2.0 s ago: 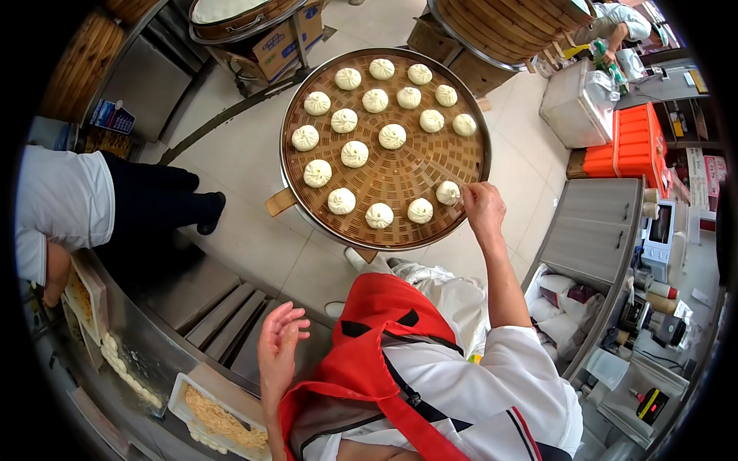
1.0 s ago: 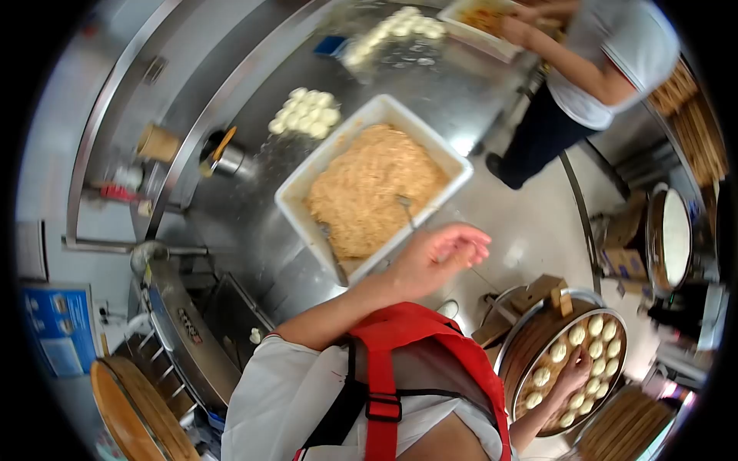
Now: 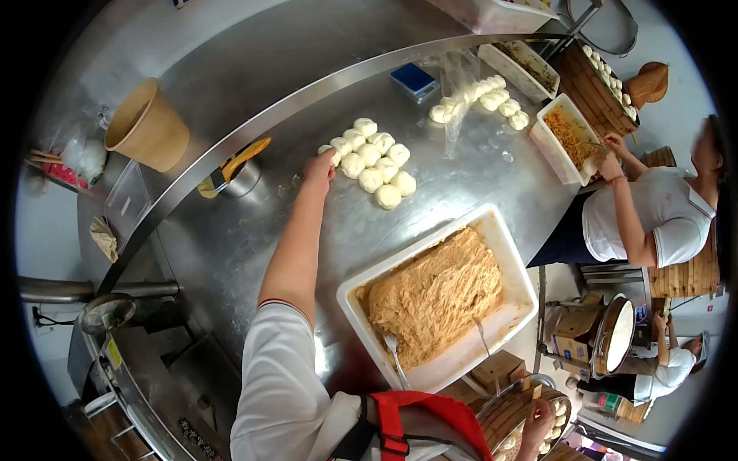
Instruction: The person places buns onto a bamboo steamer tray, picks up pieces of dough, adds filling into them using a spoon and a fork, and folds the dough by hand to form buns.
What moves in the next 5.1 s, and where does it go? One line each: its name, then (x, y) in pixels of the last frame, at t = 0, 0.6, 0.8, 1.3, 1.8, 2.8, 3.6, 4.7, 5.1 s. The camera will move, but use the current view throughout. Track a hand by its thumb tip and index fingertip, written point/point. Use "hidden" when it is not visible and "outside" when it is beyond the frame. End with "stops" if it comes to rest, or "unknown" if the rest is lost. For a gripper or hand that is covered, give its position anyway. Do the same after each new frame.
white dough piece: (329, 154) (318, 271) (322, 299) hidden hidden hidden hidden (323, 305) (308, 306)
metal fork: (482, 338) (482, 338) (482, 338) (505, 338) (497, 272) (477, 341) (459, 361) (472, 320) (466, 346)
left hand: (333, 151)/(331, 154) (314, 262)/(317, 251) (326, 302)/(322, 288) (342, 283)/(326, 251) (339, 292)/(328, 263) (343, 289)/(331, 262) (343, 289)/(330, 261) (320, 296)/(312, 284) (299, 302)/(291, 291)
right hand: (534, 402)/(535, 402) (520, 374)/(527, 356) (494, 377)/(504, 358) (523, 376)/(524, 360) (517, 304)/(517, 290) (491, 384)/(491, 364) (483, 396)/(480, 377) (505, 366)/(499, 342) (493, 386)/(487, 361)

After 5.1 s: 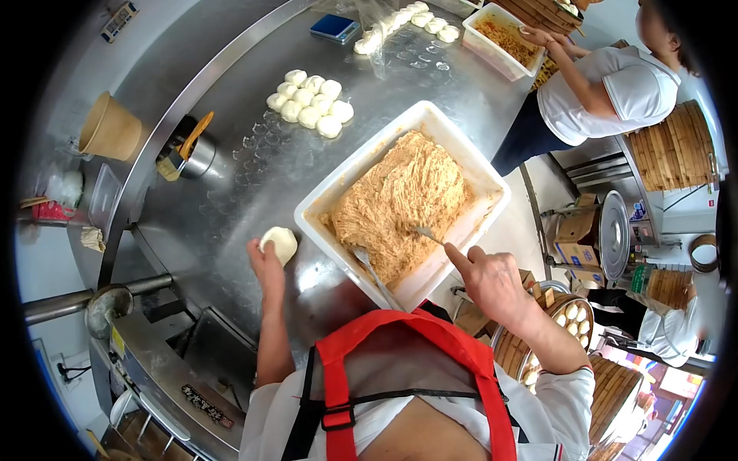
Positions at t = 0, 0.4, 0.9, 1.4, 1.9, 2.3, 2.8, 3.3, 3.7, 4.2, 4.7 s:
white dough piece: (278, 244) (329, 224) (387, 220) (359, 213) (355, 215) (361, 214) (385, 220) (365, 214) (377, 217) (405, 186) (405, 195)
metal fork: (434, 237) (444, 251) (421, 253) (442, 182) (436, 233) (428, 230) (430, 249) (464, 227) (439, 214) hidden hidden
left hand: (269, 243)/(261, 237) (315, 208)/(325, 196) (401, 233)/(382, 194) (365, 218)/(357, 188) (360, 210)/(353, 187) (358, 203)/(359, 185) (399, 231)/(389, 198) (375, 218)/(364, 187) (382, 216)/(377, 192) (405, 183)/(402, 153) (406, 195)/(395, 164)
right hand: (474, 272)/(455, 243) (475, 272)/(461, 258) (447, 274)/(432, 264) (474, 219)/(468, 199) (477, 272)/(462, 245) (463, 269)/(445, 242) (465, 278)/(454, 264) (487, 258)/(481, 242) (460, 252)/(459, 232) (429, 230)/(428, 214) (442, 210)/(447, 201)

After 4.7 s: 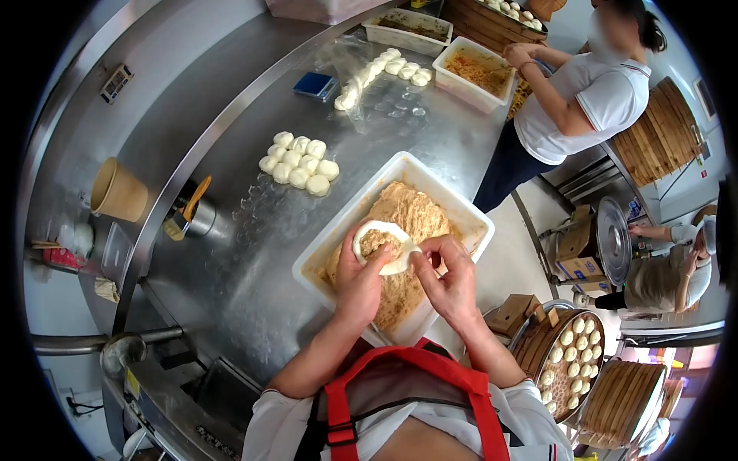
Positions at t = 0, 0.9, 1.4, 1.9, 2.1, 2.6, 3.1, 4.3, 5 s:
white dough piece: (384, 247) (392, 267) (390, 279) (396, 288) (392, 291) (392, 276) (393, 285) (393, 278) (383, 284)
left hand: (385, 247)/(373, 220) (394, 278)/(395, 249) (396, 278)/(399, 252) (400, 292)/(410, 268) (397, 295)/(406, 272) (387, 275)/(390, 251) (394, 284)/(404, 265) (389, 282)/(402, 259) (361, 249)/(397, 268)
right hand: (418, 256)/(422, 248) (418, 268)/(421, 259) (413, 277)/(421, 268) (416, 285)/(419, 276) (411, 294)/(414, 283) (415, 278)/(418, 269) (411, 286)/(414, 273) (411, 283)/(412, 273) (400, 282)/(396, 272)

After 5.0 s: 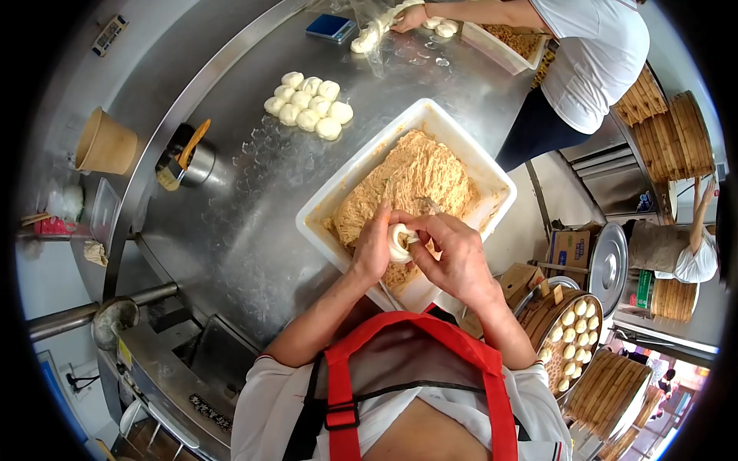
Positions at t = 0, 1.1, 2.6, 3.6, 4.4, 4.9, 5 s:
white dough piece: (400, 242) (397, 249) (397, 240) (400, 253) (403, 276) (440, 296) (448, 300)
left hand: (377, 200)/(415, 224) (383, 195)/(410, 236) (377, 196)/(413, 226) (381, 210)/(418, 230) (373, 225)/(419, 235) (412, 247)/(445, 237) (418, 253)/(446, 241)
right hand: (420, 242)/(418, 230) (420, 254)/(419, 240) (419, 246)/(417, 236) (419, 263)/(420, 255) (421, 300)/(422, 252) (442, 320)/(449, 280) (452, 323)/(460, 285)

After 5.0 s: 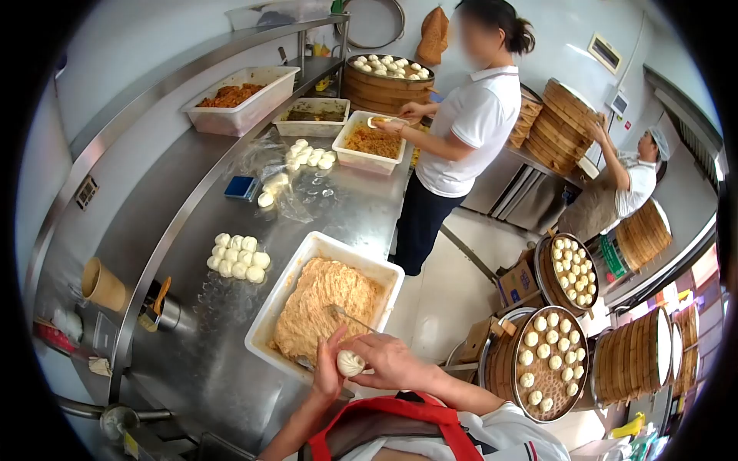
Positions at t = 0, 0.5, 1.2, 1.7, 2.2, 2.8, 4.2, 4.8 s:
white dough piece: (351, 362) (481, 345) (556, 381) (568, 402) (562, 401) (562, 399) hidden hidden
left hand: (316, 337)/(343, 326) (350, 342)/(367, 337) (498, 323)/(494, 326) (516, 324)/(508, 324) (522, 329)/(512, 324) (515, 333)/(510, 326) (241, 286)/(246, 288) (257, 265)/(255, 264)
right hand: (355, 375)/(345, 346) (479, 357)/(483, 334) (552, 385)/(561, 377) (565, 404)/(571, 402) (559, 402)/(566, 400) (560, 400)/(574, 396) (504, 328)/(511, 307) (476, 338)/(481, 321)

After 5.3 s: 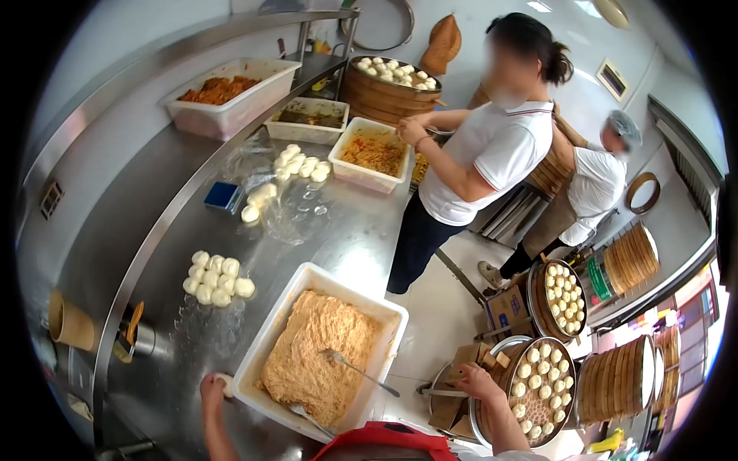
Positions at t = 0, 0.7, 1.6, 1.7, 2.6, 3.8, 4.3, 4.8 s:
white dough piece: (225, 384) hidden hidden hidden hidden (227, 375) (218, 394) (279, 357)
metal fork: (360, 371) (360, 371) (350, 344) (345, 327) (318, 295) (361, 343) (373, 334) (355, 369)
left hand: (220, 383)/(223, 377) (231, 362)/(213, 348) stops
right hand: (455, 383)/(458, 368) (428, 374)/(430, 359) (388, 365)/(374, 354) (384, 349)/(370, 338) (328, 295)/(321, 293) (381, 353)/(371, 348) (391, 348)/(384, 343) (381, 384)/(366, 379)

